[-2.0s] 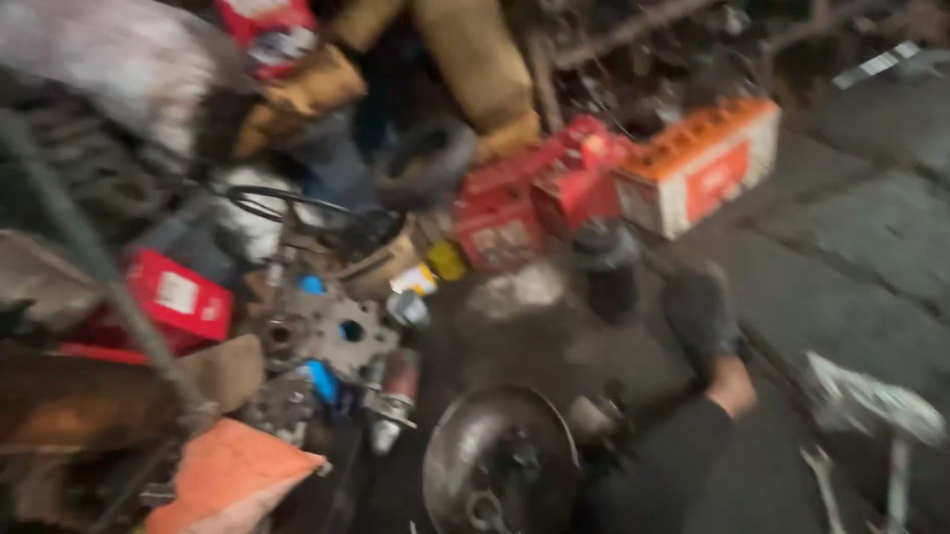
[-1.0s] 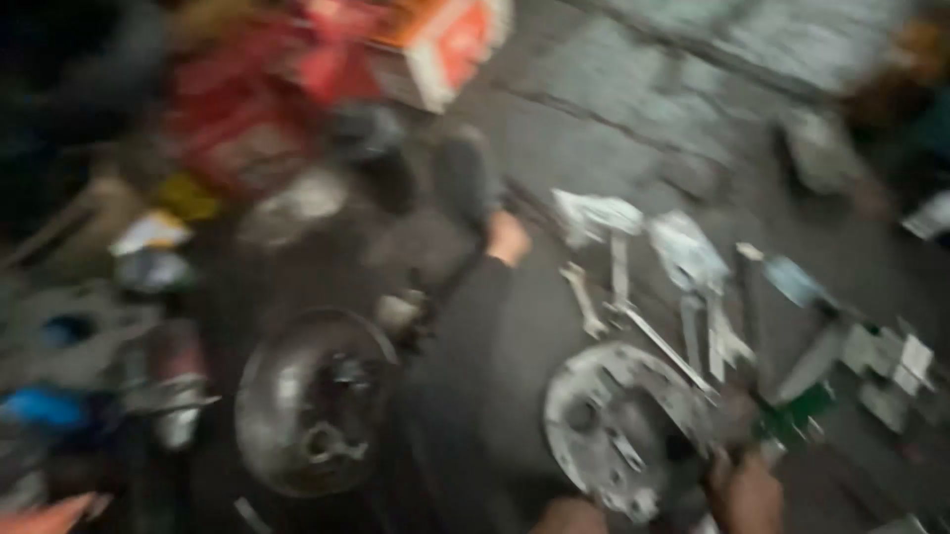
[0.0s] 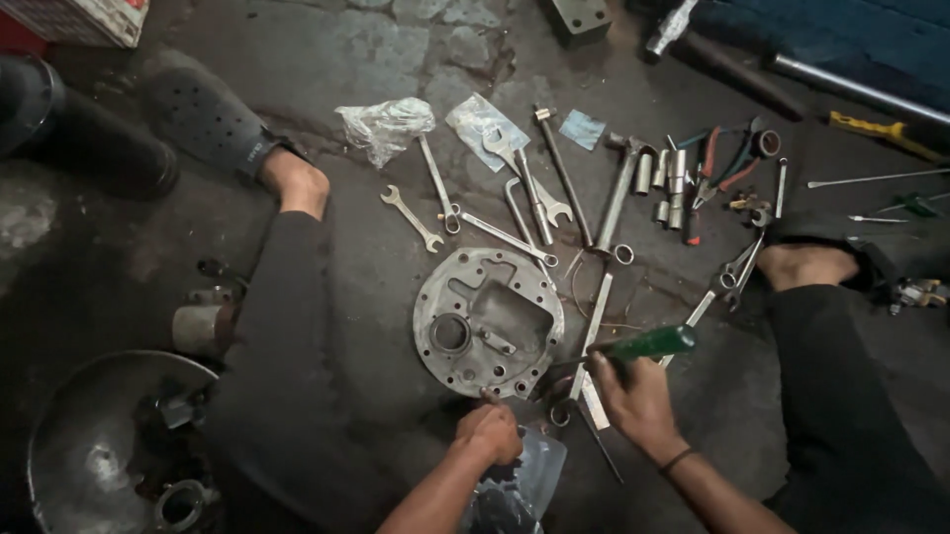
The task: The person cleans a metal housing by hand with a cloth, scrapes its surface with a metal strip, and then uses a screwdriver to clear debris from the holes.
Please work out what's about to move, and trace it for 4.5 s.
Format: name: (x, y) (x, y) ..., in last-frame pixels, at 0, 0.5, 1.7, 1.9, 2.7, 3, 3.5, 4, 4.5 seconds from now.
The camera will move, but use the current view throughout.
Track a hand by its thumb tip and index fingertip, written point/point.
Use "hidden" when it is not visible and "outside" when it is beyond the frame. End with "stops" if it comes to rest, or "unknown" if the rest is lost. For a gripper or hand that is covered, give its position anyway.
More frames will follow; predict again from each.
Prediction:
long green-handled screwdriver: (612, 356) (573, 378) (638, 367) stops
dark blue cloth: hidden hidden hidden hidden (436, 375) (447, 386) (476, 418) (456, 388) (467, 388)
flat metal strip with yellow end: (594, 402) hidden hidden hidden (563, 351) (566, 362) (578, 361) stops
left hand: (508, 441)/(498, 422) (505, 446)/(480, 404) (509, 442)/(500, 426) (510, 444)/(502, 429) (428, 350)/(411, 359) (446, 359)/(427, 373) (474, 385)/(458, 394) (451, 358)/(425, 360) (460, 364)/(437, 370)
right hand: (598, 358)/(596, 353) (576, 378)/(575, 368) (596, 406)/(607, 384) (597, 405)/(612, 397) (570, 362)/(573, 350) (571, 372)/(572, 370) (584, 356)/(598, 346) (589, 364)/(593, 362) (590, 360)/(596, 358)

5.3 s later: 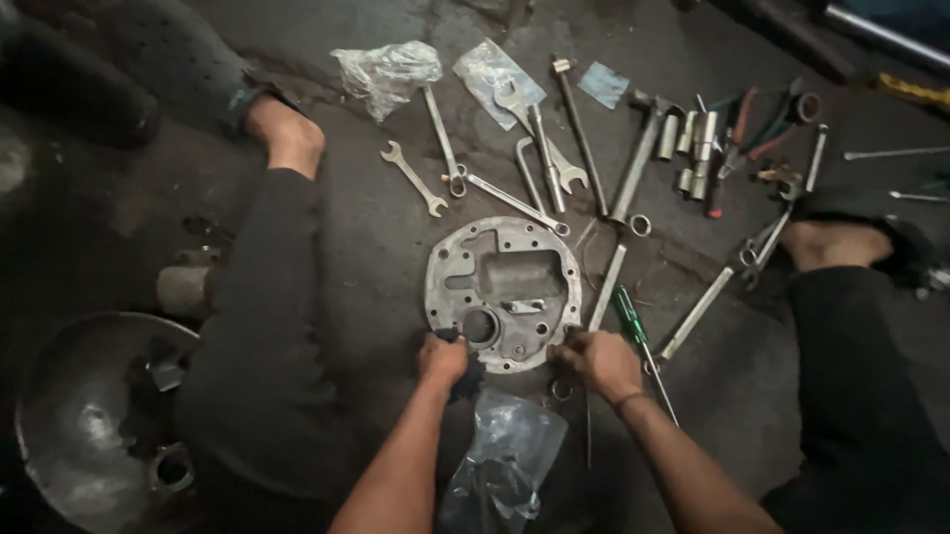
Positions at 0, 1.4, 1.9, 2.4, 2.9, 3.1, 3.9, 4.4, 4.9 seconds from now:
dark blue cloth: (465, 368) (467, 372) (463, 365) (465, 367) (463, 366) (462, 368) (454, 360) (441, 307) (440, 315)
left hand: (459, 337)/(432, 338) (463, 342)/(432, 340) (458, 340)/(428, 337) (462, 341)/(433, 339) (458, 342)/(427, 342) (459, 342)/(431, 343) (456, 337)/(429, 333) (453, 314)/(428, 304) (450, 319)/(424, 307)
right hand: (557, 351)/(570, 348) (550, 358)/(546, 363) (568, 351)/(559, 361) (563, 357)/(551, 359) (556, 356)/(551, 363) (555, 357)/(550, 363) (580, 345)/(583, 350) (573, 348)/(574, 360) (567, 345)/(568, 360)

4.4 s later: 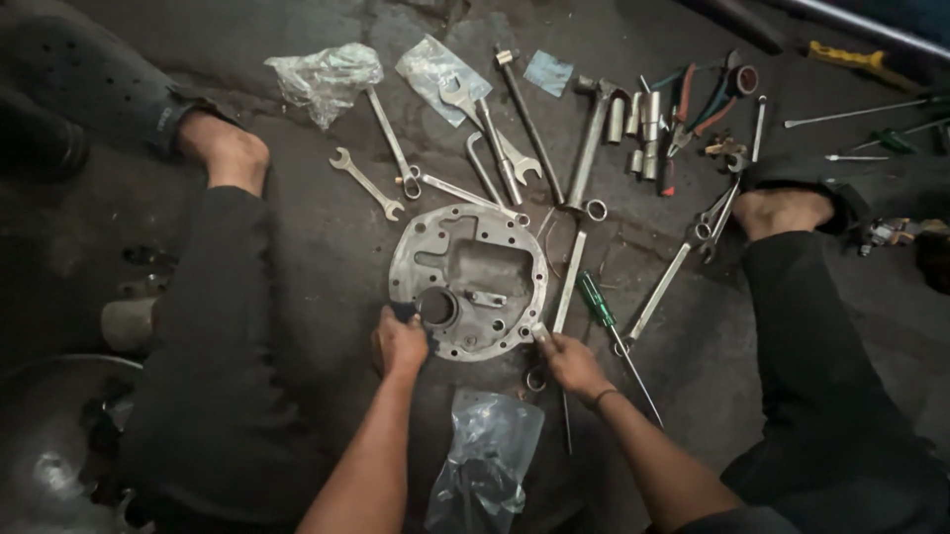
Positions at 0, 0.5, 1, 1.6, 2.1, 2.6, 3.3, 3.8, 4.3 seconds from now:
dark blue cloth: (404, 314) (403, 323) (405, 326) (402, 325) (406, 326) (404, 325) (410, 328) (442, 348) (500, 341)
flat metal strip with yellow end: (542, 335) (534, 338) (541, 327) (535, 334) (538, 333) (537, 334) (547, 337) (511, 340) (497, 401)
left hand: (416, 320)/(391, 313) (414, 326)/(387, 316) (415, 328)/(387, 318) (416, 328)/(385, 316) (418, 327)/(390, 316) (418, 329)/(390, 316) (422, 331)/(394, 314) (437, 341)/(407, 346) (484, 322)/(487, 332)
right hand: (540, 340)/(544, 351) (534, 338)/(537, 352) (548, 327)/(553, 317) (548, 347)/(543, 325) (544, 338)/(545, 323) (543, 339)/(545, 324) (542, 347)/(556, 335) (506, 363)/(520, 346) (504, 356)/(511, 321)

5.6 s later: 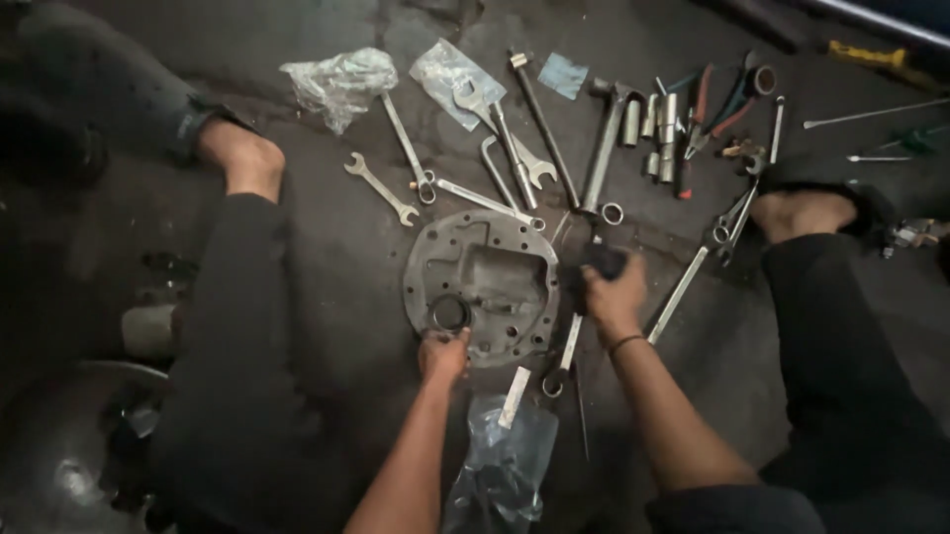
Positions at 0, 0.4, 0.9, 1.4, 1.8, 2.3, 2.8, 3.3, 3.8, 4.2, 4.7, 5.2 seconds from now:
dark blue cloth: (597, 271) (556, 323) (570, 329) (554, 323) (658, 343) (639, 351) stops
flat metal strip with yellow end: (514, 398) (514, 398) (514, 398) (514, 398) (514, 398) (518, 389) (541, 389) (588, 310) (580, 319) (571, 320) (571, 314) (561, 319)
left hand: (467, 327)/(457, 340) (472, 328)/(461, 340) (470, 327)/(458, 338) (464, 323)/(453, 334) (461, 329)/(444, 337) (502, 406)/(499, 406) (521, 392)/(523, 381) (472, 319)/(460, 327) (459, 330)/(443, 341) (458, 327)/(424, 334) stops
right hand: (595, 269)/(613, 259) (545, 331)/(564, 310) (550, 344)/(571, 330) (539, 330)/(569, 313) (632, 332)/(679, 337) (569, 344)/(605, 319) (545, 372)/(550, 373) (583, 326)/(587, 325) (575, 317)/(587, 309) (564, 316)/(580, 312) (567, 312)/(582, 306) (561, 315)/(573, 308)

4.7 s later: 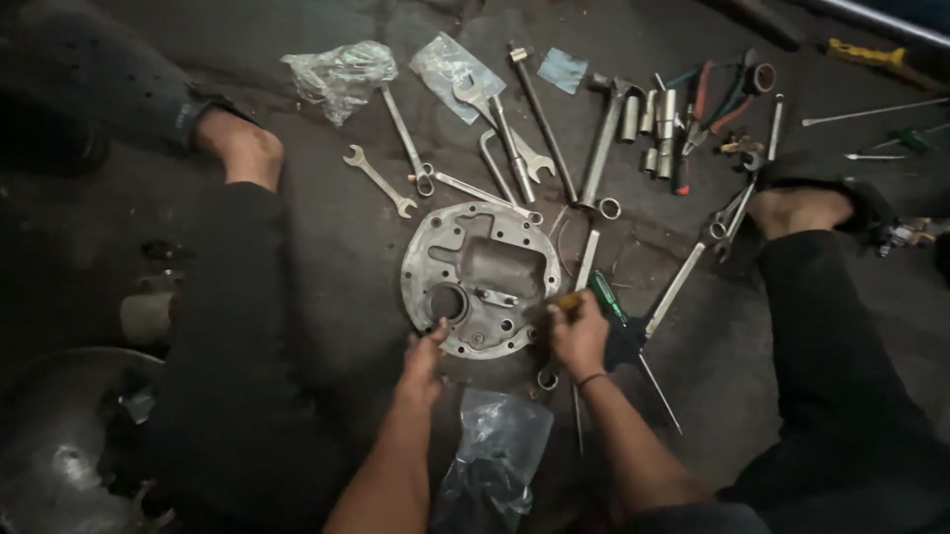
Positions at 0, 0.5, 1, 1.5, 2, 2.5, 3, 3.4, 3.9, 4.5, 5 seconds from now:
flat metal strip with yellow end: (554, 307) (544, 311) (546, 312) (549, 309) (529, 331) (532, 338) (522, 341) (512, 344) (495, 338) (497, 336) (494, 349)
right hand: (552, 307)/(567, 301) (546, 310)/(557, 304) (548, 310)/(562, 304) (545, 315)/(558, 309) (526, 334)/(538, 329) (536, 335)/(551, 333) (534, 337)/(547, 337) (516, 344)/(534, 339) (511, 337)/(513, 336) (509, 346)/(506, 340) (500, 361)/(511, 361)

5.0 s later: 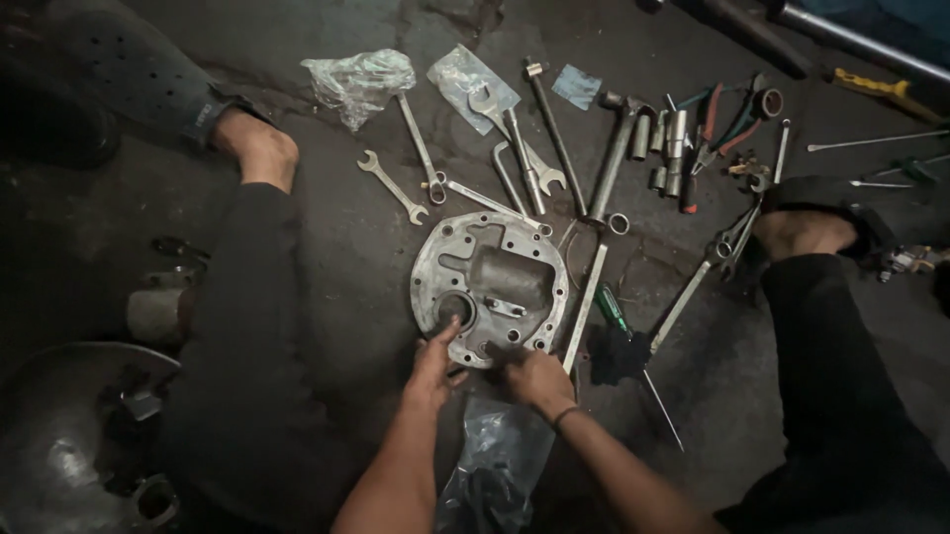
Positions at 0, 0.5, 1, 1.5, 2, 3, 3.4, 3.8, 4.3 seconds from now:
dark blue cloth: (619, 356) (619, 356) (619, 356) (619, 356) (619, 356) (619, 356) (619, 356) (619, 356) (573, 284)
flat metal strip with yellow end: (502, 355) (489, 363) (501, 335) (524, 346) (508, 355) (492, 377) (513, 427) (525, 420) (525, 420)
left hand: (455, 320)/(433, 334) (454, 319)/(440, 332) (450, 322)/(434, 334) (453, 327)/(440, 334) (450, 333)/(455, 334) (453, 329)/(452, 331) (458, 329)/(443, 336) stops
right hand: (507, 367)/(517, 366) (489, 375)/(492, 381) (513, 348)/(517, 355) (541, 360)/(542, 357) (527, 373)/(522, 352) (498, 386)/(496, 391) (518, 442)/(525, 435) (568, 370)/(568, 354) (571, 294)/(580, 274)

